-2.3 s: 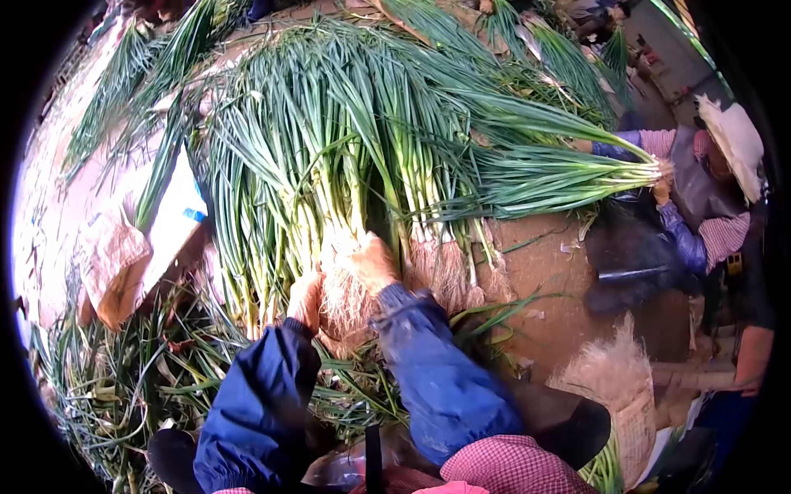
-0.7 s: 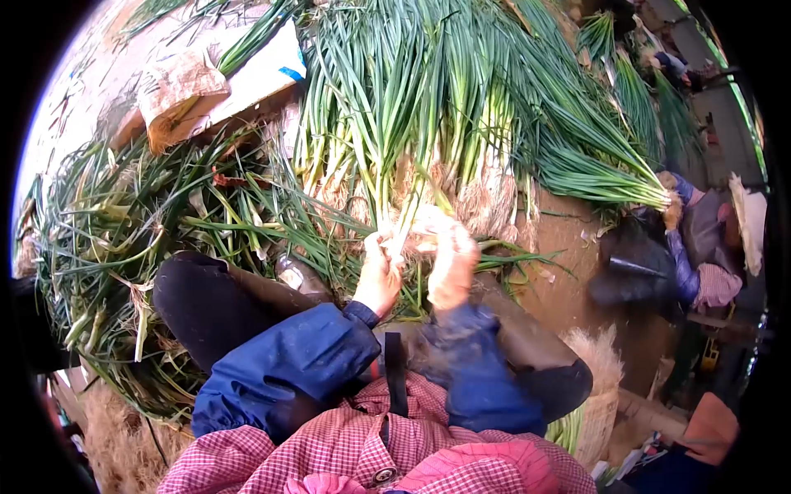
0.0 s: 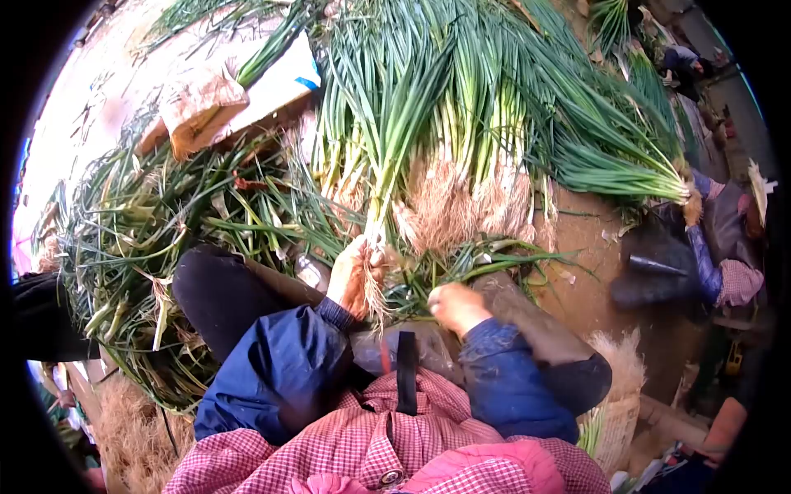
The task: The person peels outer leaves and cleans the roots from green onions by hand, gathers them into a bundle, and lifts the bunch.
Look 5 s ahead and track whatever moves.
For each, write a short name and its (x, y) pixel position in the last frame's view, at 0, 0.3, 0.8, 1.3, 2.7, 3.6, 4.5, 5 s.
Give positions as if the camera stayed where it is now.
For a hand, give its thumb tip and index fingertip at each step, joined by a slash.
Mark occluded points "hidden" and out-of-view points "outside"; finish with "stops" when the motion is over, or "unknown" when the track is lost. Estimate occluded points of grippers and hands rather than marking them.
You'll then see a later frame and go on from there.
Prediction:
bunch of green onions: (389, 154) (387, 162) (385, 163) (382, 162) (395, 174) (383, 170) (377, 180) (371, 178)
left hand: (373, 241)/(381, 245) (374, 244)/(383, 241) (381, 247)/(382, 242) (375, 244)/(388, 250) (403, 270)/(398, 259) (398, 278)/(392, 266) (386, 262)/(390, 259) (381, 263)/(387, 256)
right hand: (432, 282)/(430, 278) (413, 246)/(402, 245) (417, 250)/(409, 253) (420, 203)/(415, 201) (416, 255)/(414, 257) (420, 227)/(417, 224) (399, 199)/(393, 197) (404, 202)/(397, 202)

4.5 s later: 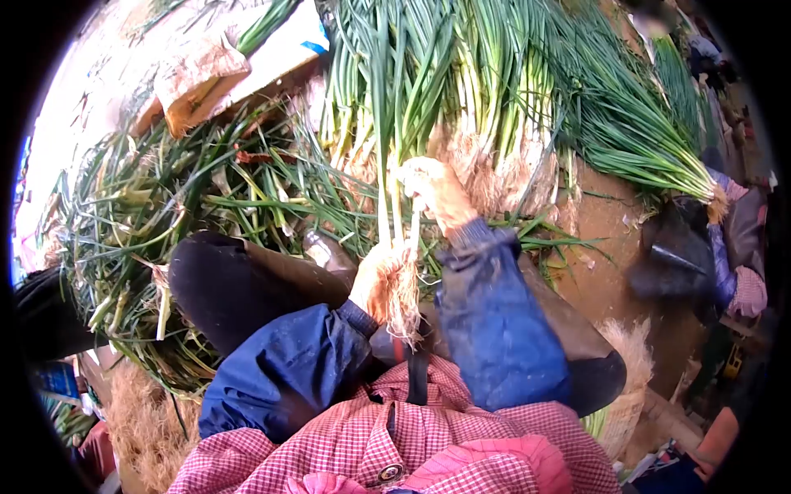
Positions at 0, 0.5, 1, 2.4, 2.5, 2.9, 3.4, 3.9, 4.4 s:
bunch of green onions: (393, 154) (386, 153) (388, 157) (389, 156) (382, 150) (394, 159) (398, 167) (387, 171) (385, 167)
left hand: (403, 248)/(407, 244) (397, 249)/(403, 241) (405, 260)/(408, 254) (400, 251)/(403, 243) (392, 242)/(392, 241) (393, 286)/(405, 286) (398, 272)/(409, 272) (410, 279)/(409, 261) (411, 287)/(405, 270)
right hand: (419, 177)/(411, 174) (425, 183)/(417, 182) (406, 222)/(401, 220) (459, 279)/(456, 274) (449, 308)/(450, 294) (441, 143)/(439, 149) (470, 208)/(458, 208) (497, 264)/(501, 257) (403, 190)/(414, 195)

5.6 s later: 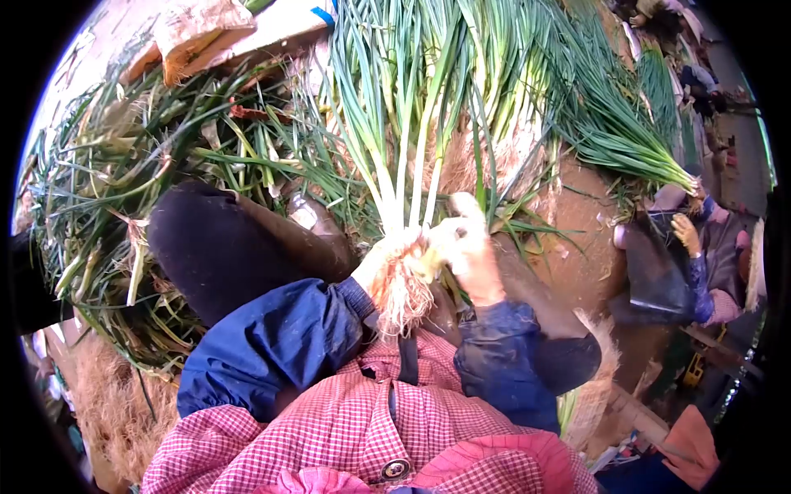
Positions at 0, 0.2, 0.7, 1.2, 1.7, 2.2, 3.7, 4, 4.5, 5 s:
bunch of green onions: (402, 148) (403, 146) (398, 146) (394, 140) (373, 95) (410, 113) (410, 137) (396, 106) (389, 129) (396, 134)
left hand: (417, 238)/(424, 244) (410, 233)/(417, 238) (408, 233)/(412, 235) (405, 247)/(412, 245) (404, 184)/(400, 188) (430, 210)/(424, 199) (407, 244)/(419, 229) (385, 210)/(400, 213) (408, 223)/(412, 212) (418, 239)/(416, 224)
right hand: (460, 237)/(460, 219) (451, 265)/(441, 262) (487, 258)/(499, 230) (418, 211)/(408, 208) (448, 162)/(452, 166) (430, 167)/(430, 163) (455, 126)/(483, 93) (572, 114)/(570, 98) (531, 66)/(523, 69) (422, 204)/(416, 200)

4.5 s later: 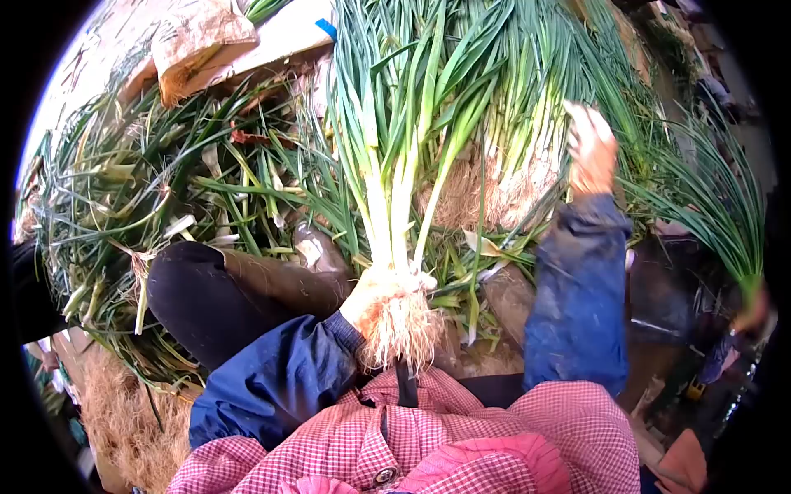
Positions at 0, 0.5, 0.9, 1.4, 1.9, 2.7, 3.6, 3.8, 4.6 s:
bunch of green onions: (395, 179) (403, 184) (408, 187) (419, 205) (388, 149) (391, 172) (400, 188) (404, 193) (416, 211)
left hand: (413, 285)/(418, 270) (423, 300)/(421, 282) (415, 296)/(416, 282) (416, 313)/(429, 279) (409, 268)/(411, 250) (421, 267)/(421, 255) (417, 275)/(425, 253) (423, 285)/(433, 260) (434, 312)/(443, 287)
right hand: (557, 109)/(547, 111) (429, 262)/(423, 254) (422, 272)/(426, 270) (489, 316)/(499, 293) (457, 162)/(458, 162) (439, 203)/(443, 200) (447, 282)/(443, 276) (526, 278)/(518, 262) (519, 263)/(510, 263)

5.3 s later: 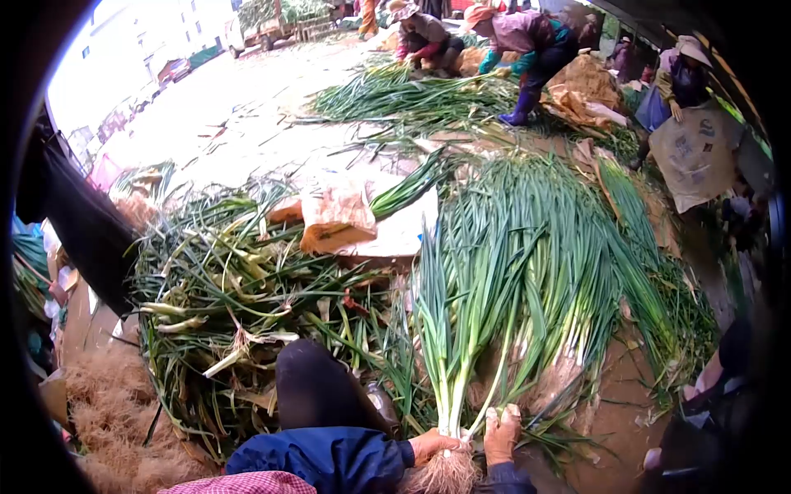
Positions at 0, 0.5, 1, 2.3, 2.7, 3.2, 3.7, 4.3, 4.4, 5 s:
bunch of green onions: (455, 358) (467, 355) (475, 347) (509, 268) (458, 320) (457, 319) (450, 334) (456, 337) (455, 338) (450, 325)
left hand: (462, 447)/(468, 438) (453, 432)/(470, 428) (456, 436)/(464, 438) (480, 354)/(506, 334) (462, 402)/(472, 389) (460, 415)/(468, 405) (463, 423)/(471, 425) (461, 431)/(473, 430) (460, 430)/(473, 430) (457, 414)/(471, 413)
right hand: (491, 413)/(497, 414) (526, 461)/(538, 441) (471, 432)/(468, 428) (511, 396)/(508, 398) (515, 339)/(515, 340) (485, 377)/(478, 376) (533, 404)/(522, 401) (492, 385)/(483, 387) (505, 366)/(491, 369) (513, 400)/(498, 404)

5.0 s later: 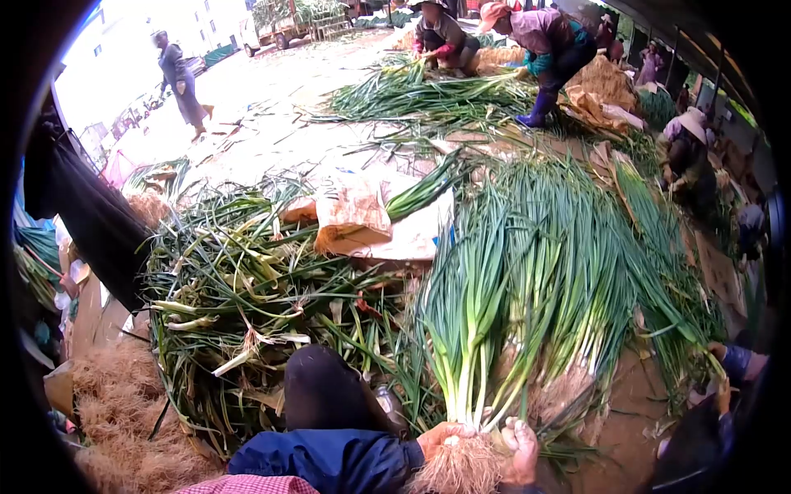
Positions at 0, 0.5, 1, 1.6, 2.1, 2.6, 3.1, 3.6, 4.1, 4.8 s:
bunch of green onions: (472, 346) (485, 374) (471, 381) (448, 355) (470, 364) (471, 346) (468, 371) (467, 381) (463, 384) (460, 393)
left hand: (470, 431)/(484, 431) (461, 435)/(483, 432) (465, 434)/(483, 429) (451, 429)/(478, 419) (445, 432)/(469, 427) (458, 419)/(483, 407) (456, 441)/(471, 434) (460, 440)/(473, 434) (467, 446)/(475, 439) (460, 442)/(474, 440)
right hand: (525, 420)/(510, 423) (526, 379)/(510, 377) (511, 424)/(505, 423) (488, 429)/(478, 427) (514, 397)/(515, 385) (526, 388)/(533, 391) (503, 418)/(498, 429) (496, 449)/(501, 449) (511, 403)/(514, 410) (488, 398)/(486, 399)

